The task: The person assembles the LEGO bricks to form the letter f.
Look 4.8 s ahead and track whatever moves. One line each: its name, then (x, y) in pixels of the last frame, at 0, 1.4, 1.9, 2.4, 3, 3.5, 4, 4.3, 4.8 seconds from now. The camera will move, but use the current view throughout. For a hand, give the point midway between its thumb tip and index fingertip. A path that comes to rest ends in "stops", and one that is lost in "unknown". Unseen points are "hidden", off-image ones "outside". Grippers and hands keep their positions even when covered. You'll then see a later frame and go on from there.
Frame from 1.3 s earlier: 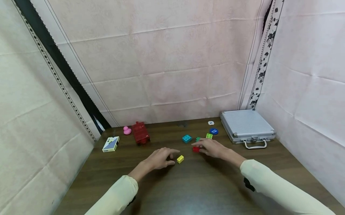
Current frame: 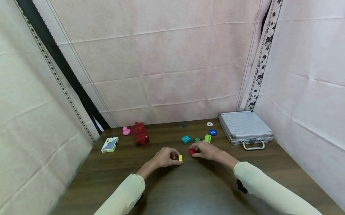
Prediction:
red LEGO brick: (192, 152) (180, 155) stops
long lime green LEGO brick: (208, 139) (208, 139) (208, 139) (208, 139) (208, 139) (207, 141) (207, 144) (205, 145) (203, 149)
right hand: (189, 152) (178, 156) (178, 157) (180, 155) (201, 140) (206, 140) (206, 143) (204, 145) (201, 149)

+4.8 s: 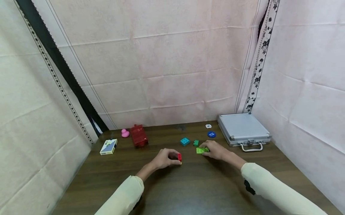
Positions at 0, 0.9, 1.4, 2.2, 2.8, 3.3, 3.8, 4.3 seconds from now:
long lime green LEGO brick: (202, 150) (183, 154) stops
right hand: (200, 151) (180, 155) (178, 156) (178, 156) (178, 153) (190, 141) (194, 142) (193, 142)

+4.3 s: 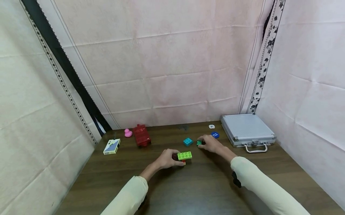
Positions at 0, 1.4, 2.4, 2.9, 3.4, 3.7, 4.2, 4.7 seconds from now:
small dark green LEGO brick: (199, 143) (184, 153) stops
right hand: (196, 143) (182, 153) (181, 154) (181, 153) (181, 155) (182, 155) (187, 142) (188, 142)

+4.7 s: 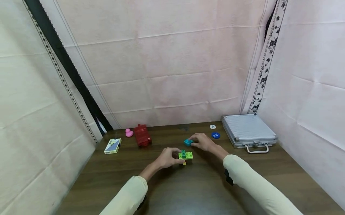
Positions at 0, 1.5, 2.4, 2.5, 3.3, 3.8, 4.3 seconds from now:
teal square LEGO brick: (189, 142) (189, 146) (186, 151) (187, 151) (186, 152) (186, 149) (186, 147)
left hand: (183, 157) (183, 157) (183, 157) (183, 157) (183, 158) (183, 155) (183, 149)
right hand: (188, 142) (185, 147) (182, 152) (182, 152) (183, 151) (183, 148) (185, 147)

